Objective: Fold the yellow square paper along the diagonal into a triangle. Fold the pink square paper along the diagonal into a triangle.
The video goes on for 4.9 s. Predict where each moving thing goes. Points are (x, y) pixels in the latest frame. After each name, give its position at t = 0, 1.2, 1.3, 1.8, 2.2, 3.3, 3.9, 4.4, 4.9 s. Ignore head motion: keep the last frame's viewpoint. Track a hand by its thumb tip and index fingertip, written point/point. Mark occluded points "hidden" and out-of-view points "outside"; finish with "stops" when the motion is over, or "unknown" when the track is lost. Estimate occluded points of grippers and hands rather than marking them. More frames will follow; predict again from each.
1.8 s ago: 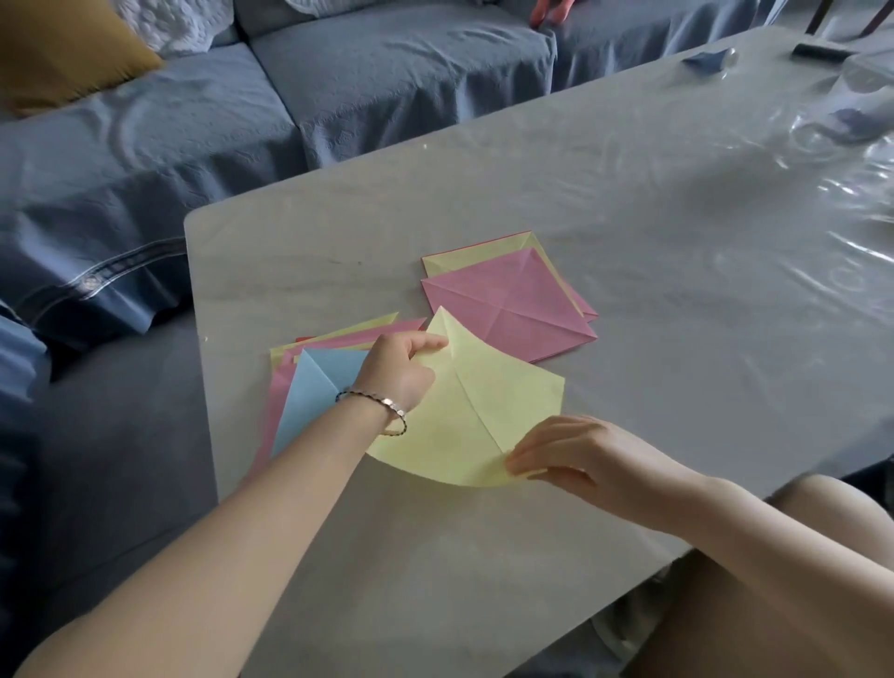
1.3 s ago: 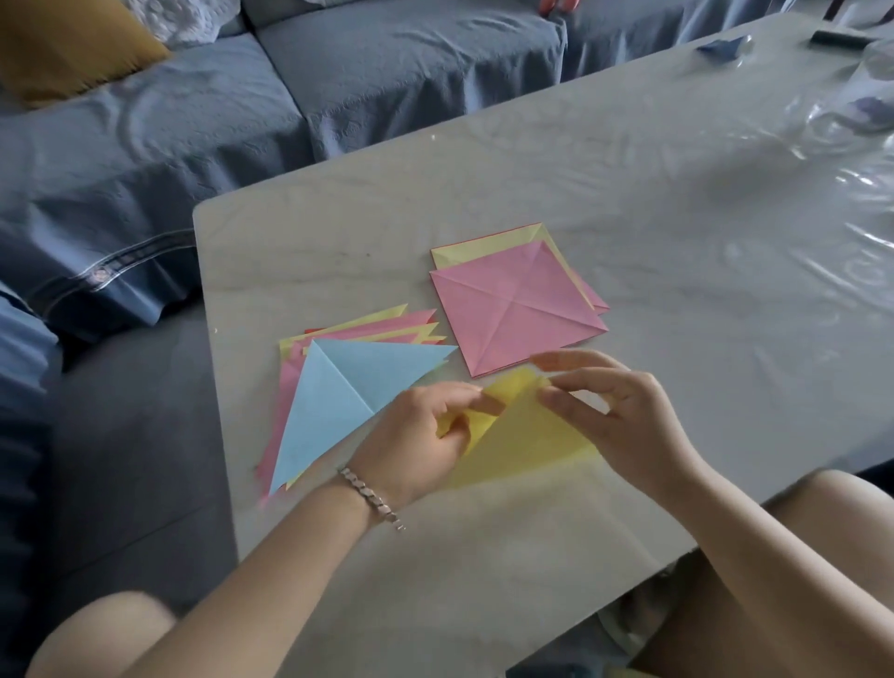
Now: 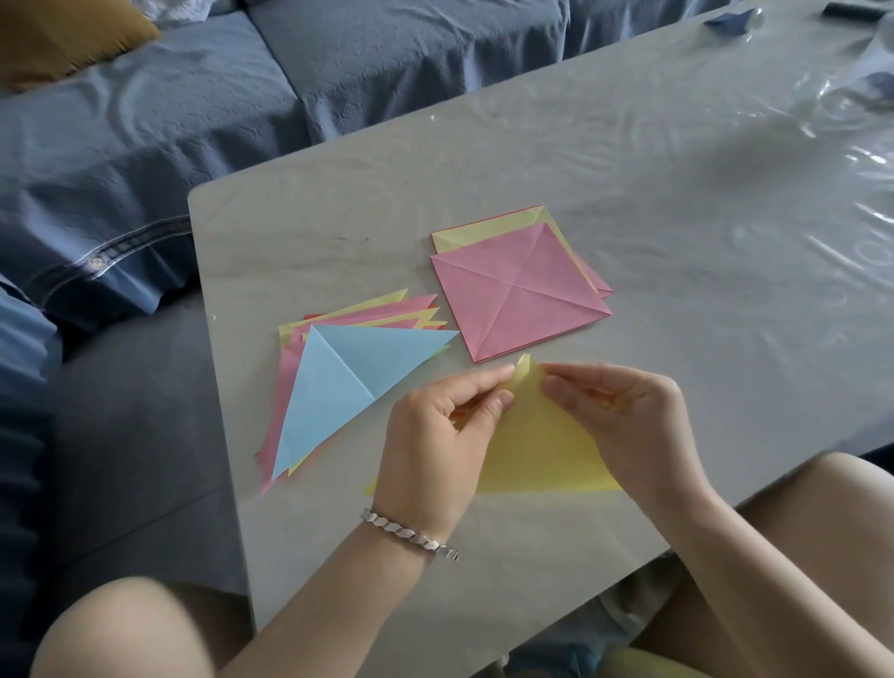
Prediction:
yellow square paper: (538, 440) (510, 439) (502, 447) (501, 427) (502, 426) (500, 428) (460, 415) (388, 336) (340, 366)
left hand: (506, 389)/(519, 365) (459, 379)/(467, 383) (450, 379)/(455, 383) (440, 384)/(444, 389) (439, 384)/(443, 389) (440, 385)/(442, 390) (408, 359)/(413, 361) (363, 327)/(367, 307) (465, 336)/(469, 322)
right hand: (534, 380)/(540, 377) (508, 389)/(496, 381) (500, 429)/(488, 422) (536, 399)/(549, 382) (529, 388)/(549, 331) (490, 512)/(554, 461) (561, 342)/(562, 313) (507, 356)/(509, 318) (519, 358)/(518, 327)

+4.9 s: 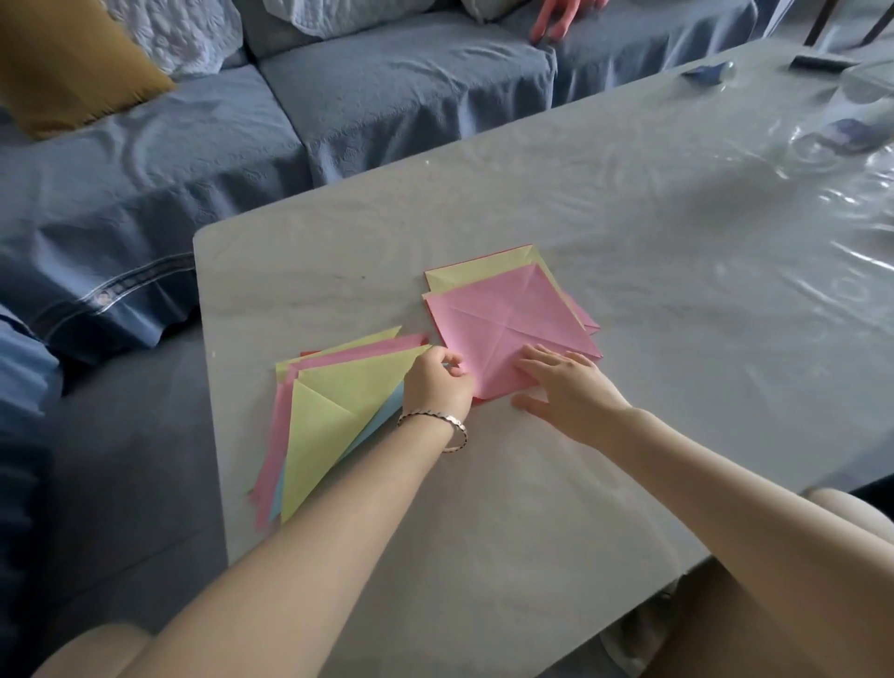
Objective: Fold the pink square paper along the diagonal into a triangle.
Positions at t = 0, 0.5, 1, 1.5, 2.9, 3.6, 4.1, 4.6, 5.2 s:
pink square paper: (507, 326) (514, 345) (465, 427) (504, 432) (510, 445) (518, 481) (490, 453) stops
left hand: (456, 372)/(460, 358) (467, 383)/(461, 355) (438, 371)/(429, 367) (461, 402)/(483, 400) (481, 394)/(488, 377) (485, 420)/(492, 418) (443, 415)/(447, 421) stops
right hand: (509, 393)/(508, 362) (582, 405)/(562, 379) (514, 476)/(501, 483) (516, 387)/(514, 396) (525, 395)/(519, 380) (497, 404)/(488, 397) (512, 473)/(514, 472) (538, 383)/(541, 347) (497, 531)/(542, 399)

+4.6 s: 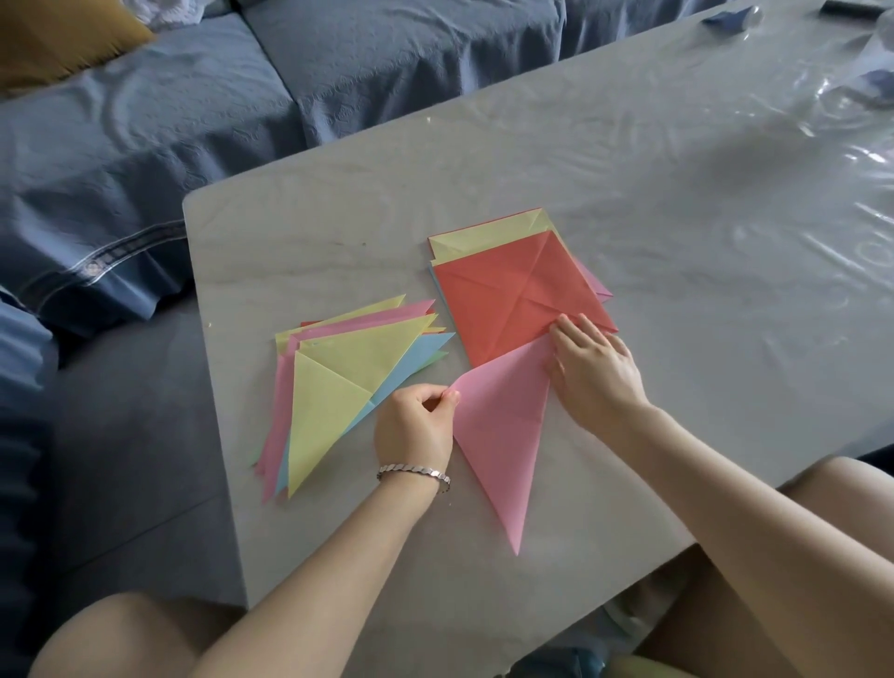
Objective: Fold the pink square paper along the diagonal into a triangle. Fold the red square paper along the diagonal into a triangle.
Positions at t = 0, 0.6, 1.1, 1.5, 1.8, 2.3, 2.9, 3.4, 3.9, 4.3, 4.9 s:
pink square paper: (504, 426) (506, 430) (489, 427) (350, 379) (341, 379) stops
red square paper: (520, 294) (520, 294) (520, 294) (520, 294) (520, 294) (526, 297) (519, 320) (519, 420) (507, 393) (520, 417) (532, 436)
left hand: (452, 386)/(453, 390) (450, 388)/(451, 392) (440, 377)/(441, 381) (311, 337)/(304, 309) (459, 348)/(455, 323) (489, 320)/(457, 306) (463, 355)/(463, 366) (476, 373)/(455, 354) (438, 403)/(434, 395) (429, 432)/(442, 427) (500, 376)/(504, 352)
right hand: (548, 353)/(551, 316) (507, 502)/(553, 370) (489, 558)/(521, 389) (504, 370)/(506, 320) (505, 369)/(509, 319) (506, 373)/(510, 326) (536, 369)/(526, 372) (552, 482)/(559, 477) (568, 425)/(553, 422) (560, 385)/(561, 390) (551, 385)/(558, 366)

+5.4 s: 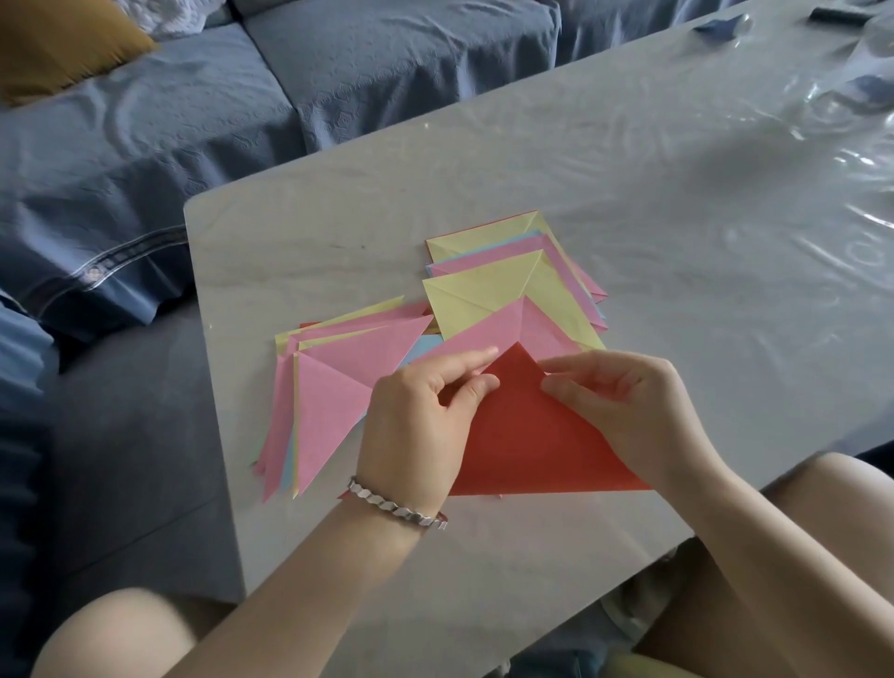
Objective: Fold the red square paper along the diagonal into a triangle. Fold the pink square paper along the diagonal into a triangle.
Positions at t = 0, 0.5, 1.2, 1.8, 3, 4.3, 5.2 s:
red square paper: (528, 436) (531, 436) (525, 429) (546, 420) (494, 407) (500, 416) (346, 381)
pink square paper: (517, 326) (517, 326) (517, 326) (517, 326) (517, 326) (517, 326) (518, 394)
left hand: (495, 371)/(499, 341) (499, 370)/(503, 343) (498, 377)/(503, 353) (492, 380)/(495, 383) (449, 404)/(445, 404) (448, 402)/(446, 404) (472, 395)/(444, 361)
right hand: (534, 377)/(531, 366) (537, 377)/(528, 362) (529, 377)/(524, 365) (523, 347)/(513, 344) (483, 320)/(480, 309) (576, 520)/(576, 523) (583, 410)/(593, 355)

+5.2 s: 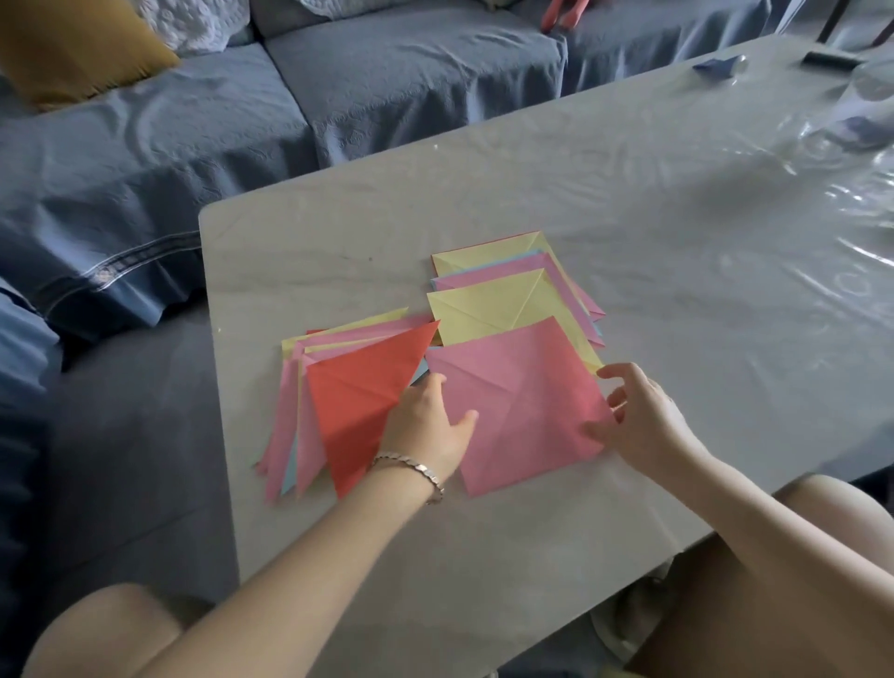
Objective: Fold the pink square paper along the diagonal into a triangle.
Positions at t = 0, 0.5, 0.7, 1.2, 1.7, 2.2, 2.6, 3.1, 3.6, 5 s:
pink square paper: (517, 403) (523, 396) (489, 393) (471, 409) (511, 423) (522, 415) (519, 421) (523, 427) (541, 462) (490, 427)
left hand: (472, 404)/(445, 371) (462, 365)/(460, 358) (432, 353)/(420, 371) (422, 365)/(427, 371) (480, 398)/(488, 413) (494, 378)/(501, 356) (494, 378)/(498, 363) (497, 380)/(501, 368) (495, 390)/(500, 389) (433, 399)/(437, 401)
right hand: (580, 424)/(591, 371) (582, 493)/(548, 433) (571, 462)/(563, 454) (534, 463)/(510, 451) (528, 403)/(527, 408) (529, 385)/(536, 374) (530, 383)/(531, 366) (538, 387)/(538, 369) (527, 380)/(511, 377) (504, 451)/(524, 369)

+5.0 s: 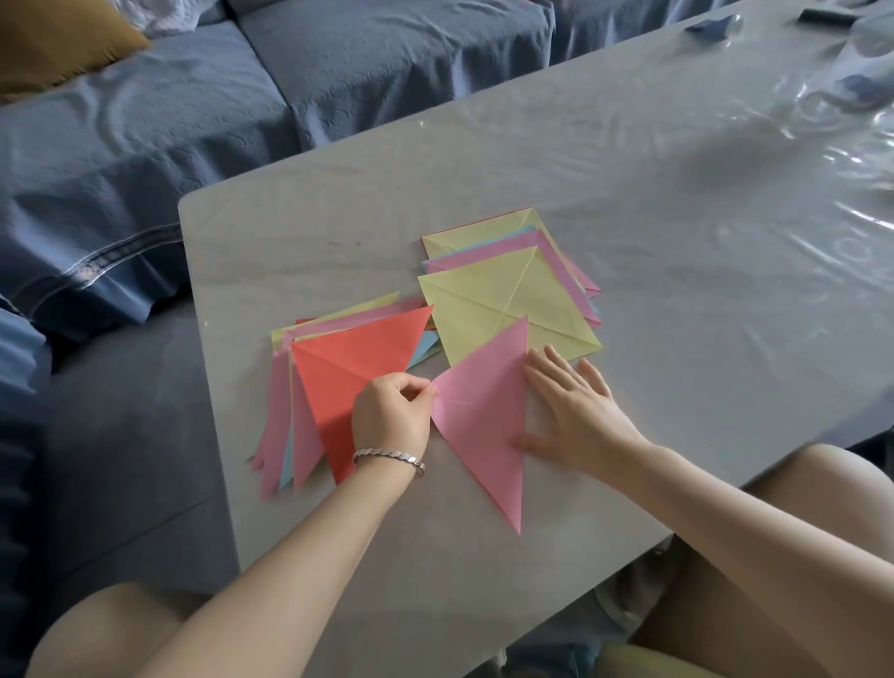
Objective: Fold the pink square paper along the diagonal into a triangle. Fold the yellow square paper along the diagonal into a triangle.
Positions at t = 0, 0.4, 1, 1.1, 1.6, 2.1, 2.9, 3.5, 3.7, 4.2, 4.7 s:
pink square paper: (486, 412) (487, 418) (341, 381) (331, 372) stops
yellow square paper: (506, 303) (506, 303) (503, 316) (503, 315) (536, 356) (551, 383) (485, 378) (498, 407) (506, 415) (519, 420) (531, 420)
left hand: (428, 384)/(432, 386) (431, 379)/(435, 383) (303, 336)/(299, 314) (350, 345)/(338, 309) (509, 356)/(451, 335) (493, 367)/(452, 340) (425, 355)/(423, 361) (462, 378)/(471, 379) (472, 380)/(482, 381) (490, 370)/(496, 344) (495, 370)/(501, 352)
right hand: (502, 434)/(520, 350) (506, 546)/(499, 408) (555, 344)/(592, 313) (555, 345)/(585, 313) (572, 396)/(592, 357) (584, 428)/(571, 405) (552, 451)/(530, 449) (524, 381)/(526, 378) (518, 378)/(525, 373) (518, 364)/(533, 359) (531, 365)/(537, 353)

